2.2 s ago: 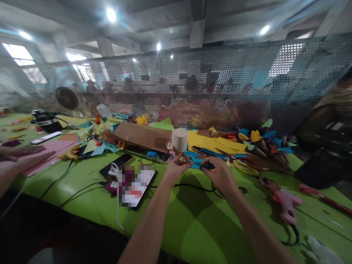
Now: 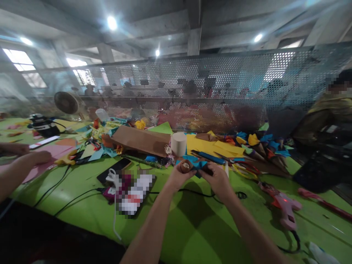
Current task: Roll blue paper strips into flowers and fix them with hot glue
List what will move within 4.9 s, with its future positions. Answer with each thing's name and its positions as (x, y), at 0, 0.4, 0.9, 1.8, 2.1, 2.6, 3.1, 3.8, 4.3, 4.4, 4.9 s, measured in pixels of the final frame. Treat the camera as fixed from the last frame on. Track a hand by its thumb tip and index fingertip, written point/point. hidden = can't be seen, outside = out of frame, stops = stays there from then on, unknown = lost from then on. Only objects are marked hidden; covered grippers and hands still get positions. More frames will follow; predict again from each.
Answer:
left hand: (199, 171)/(193, 168) (198, 170)/(192, 171) (202, 174)/(195, 167) (196, 167)/(189, 166) (197, 168)/(189, 169) (197, 169)/(190, 167) (199, 173)/(191, 173) (197, 168)/(190, 167) (199, 171)/(194, 164) (200, 171)/(195, 164) (205, 177)/(197, 170)
right hand: (198, 169)/(200, 173) (198, 168)/(203, 174) (197, 169)/(199, 174) (199, 170)/(199, 169) (198, 170)/(200, 173) (198, 169)/(199, 164) (199, 171)/(198, 167) (197, 168)/(198, 163) (198, 169)/(198, 166) stops

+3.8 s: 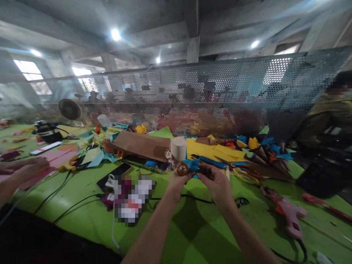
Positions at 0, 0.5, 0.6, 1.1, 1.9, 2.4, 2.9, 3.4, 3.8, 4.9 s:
brown and blue rolled paper flower: (188, 168) (189, 169) (190, 170) (191, 172) (199, 171) (199, 174) (197, 173) (195, 170) (196, 176) (200, 181)
left hand: (197, 173)/(190, 171) (199, 175)/(194, 169) (199, 176)/(194, 169) (204, 182)/(196, 175) (198, 179)/(198, 171) (204, 183)/(199, 172) (203, 176)/(201, 173) (198, 174)/(197, 170) (199, 181)/(198, 172) (200, 187)/(201, 176)
right hand: (197, 173)/(198, 168) (197, 174)/(198, 171) (197, 174)/(197, 171) (196, 175)/(196, 170) (201, 171)/(201, 170) (202, 170)/(199, 166) (203, 169)/(195, 165) (203, 174)/(198, 168) (202, 176)/(195, 172) (204, 180)/(200, 177)

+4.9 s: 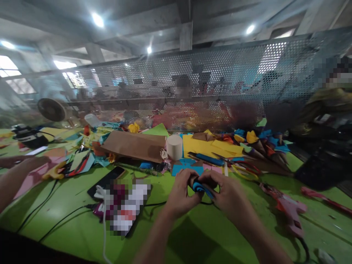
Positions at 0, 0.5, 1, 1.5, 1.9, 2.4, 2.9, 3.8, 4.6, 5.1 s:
brown and blue rolled paper flower: (199, 186) (202, 188) (202, 189) (194, 180) (196, 183) (196, 186) (197, 185) (200, 181) stops
left hand: (198, 192)/(199, 179) (202, 195)/(202, 185) (202, 196)/(204, 183) (188, 176)/(192, 177) (194, 177)/(194, 183) (189, 172)/(195, 190) (199, 199)/(195, 183) (207, 187)/(203, 179) (200, 182)/(205, 178) (203, 180)/(206, 178)
right hand: (202, 184)/(198, 181) (215, 188)/(201, 182) (215, 186)/(201, 180) (208, 182)/(202, 178) (203, 187)/(203, 187) (202, 188)/(204, 192) (205, 187)/(203, 189) (207, 178)/(205, 175) (206, 180)/(202, 175) (211, 174)/(209, 169)

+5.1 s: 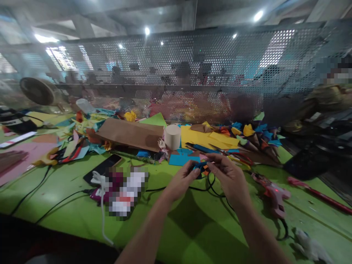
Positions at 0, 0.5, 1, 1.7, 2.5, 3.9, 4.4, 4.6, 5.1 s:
left hand: (200, 168)/(203, 167) (197, 166)/(197, 164) (194, 166)/(196, 165) (193, 165)/(196, 164) (188, 165)/(191, 159) (195, 170)/(198, 164) (190, 166)/(190, 159) (195, 169)/(194, 163) (201, 175)/(198, 165)
right hand: (209, 163)/(207, 158) (201, 170)/(199, 172) (202, 171)/(199, 174) (200, 171)/(197, 170) (201, 172)/(198, 173) (205, 166)/(201, 158) (206, 165)/(208, 171) (206, 166)/(203, 157) (205, 167)/(202, 166)

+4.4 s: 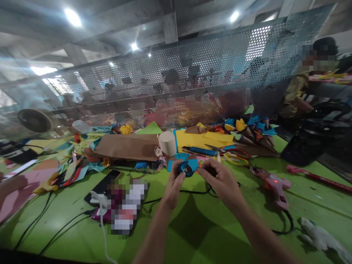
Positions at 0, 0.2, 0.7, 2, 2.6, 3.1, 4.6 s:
brown and blue rolled paper flower: (189, 168) (190, 170) (193, 174) (187, 168) (189, 172) (186, 169) (199, 181)
left hand: (184, 171)/(184, 164) (189, 173)/(189, 166) (196, 179)/(193, 168) (183, 170)/(185, 166) (190, 176)/(188, 169) (185, 177)/(181, 166) (201, 190)/(196, 172)
right hand: (199, 168)/(202, 173) (198, 168)/(195, 160) (199, 170)/(196, 169) (197, 173)/(191, 174) (198, 169)/(198, 166) (192, 172)/(197, 179) (213, 181)/(199, 177)

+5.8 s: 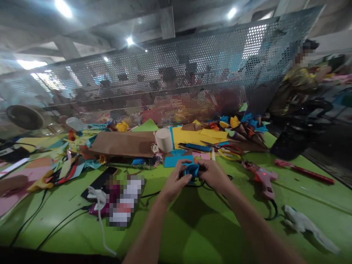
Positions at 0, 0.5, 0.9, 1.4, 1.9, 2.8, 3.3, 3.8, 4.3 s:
pink hot glue gun: (263, 177) (263, 177) (263, 177) (263, 177) (263, 177) (263, 177) (264, 177) (267, 168) (254, 170)
right hand: (196, 172)/(198, 175) (200, 171)/(193, 170) (199, 172)/(189, 166) (201, 176)/(188, 171) (199, 174)/(187, 165) (220, 175)/(215, 164) (258, 180)/(271, 187) (261, 175)/(264, 174) (248, 178)/(239, 177)

